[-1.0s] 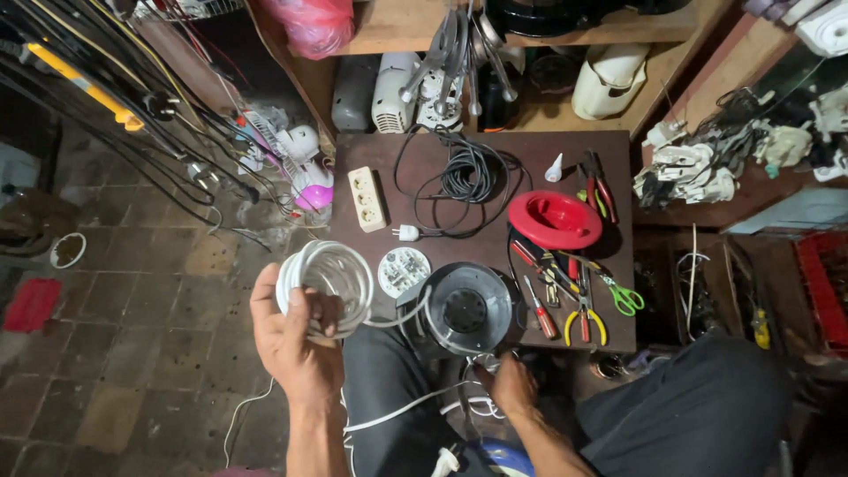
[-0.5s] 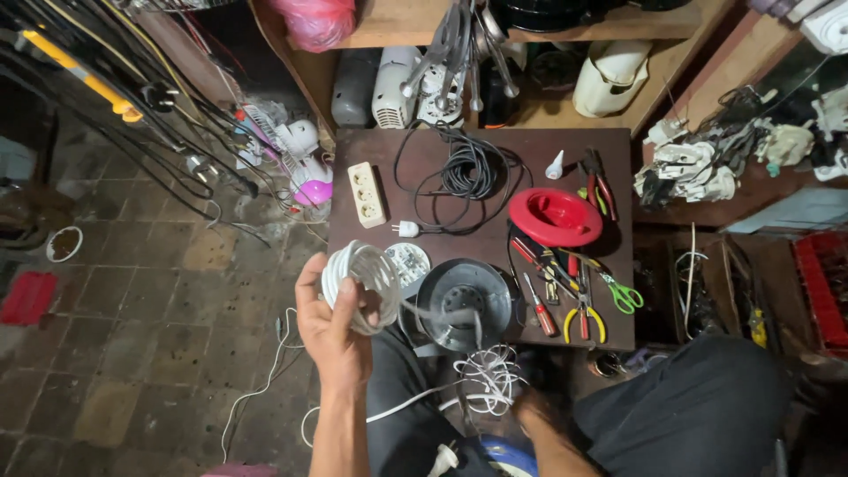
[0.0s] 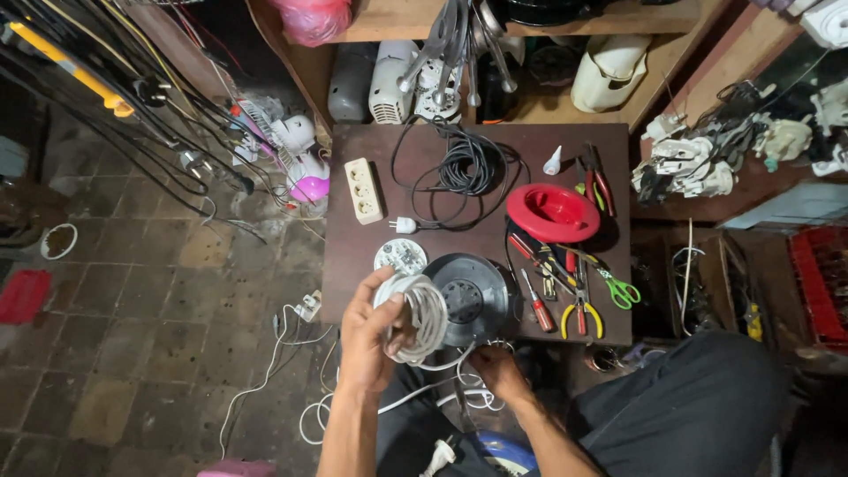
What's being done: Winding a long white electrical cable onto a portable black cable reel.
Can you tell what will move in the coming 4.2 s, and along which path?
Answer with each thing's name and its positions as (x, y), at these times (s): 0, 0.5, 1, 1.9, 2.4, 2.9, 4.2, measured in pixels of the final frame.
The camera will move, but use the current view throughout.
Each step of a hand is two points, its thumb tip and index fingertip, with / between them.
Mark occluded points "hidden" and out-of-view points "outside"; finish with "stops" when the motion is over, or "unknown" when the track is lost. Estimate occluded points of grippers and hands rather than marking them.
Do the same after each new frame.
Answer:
coiled white electrical cable: (412, 318) (343, 303) (370, 297) (405, 362) (315, 314) (368, 309) (339, 320)
left hand: (395, 302)/(389, 271) (372, 312)/(343, 281) (362, 296)/(345, 284) (399, 356)/(413, 310) (331, 312)/(302, 284) (325, 301)/(324, 284) (335, 307)/(318, 303)
right hand: (471, 361)/(472, 366) (529, 388)/(522, 397) (483, 372)/(493, 367) (466, 373)/(471, 367) (482, 381)/(492, 387) (473, 360)/(479, 355) (502, 394)/(509, 393)

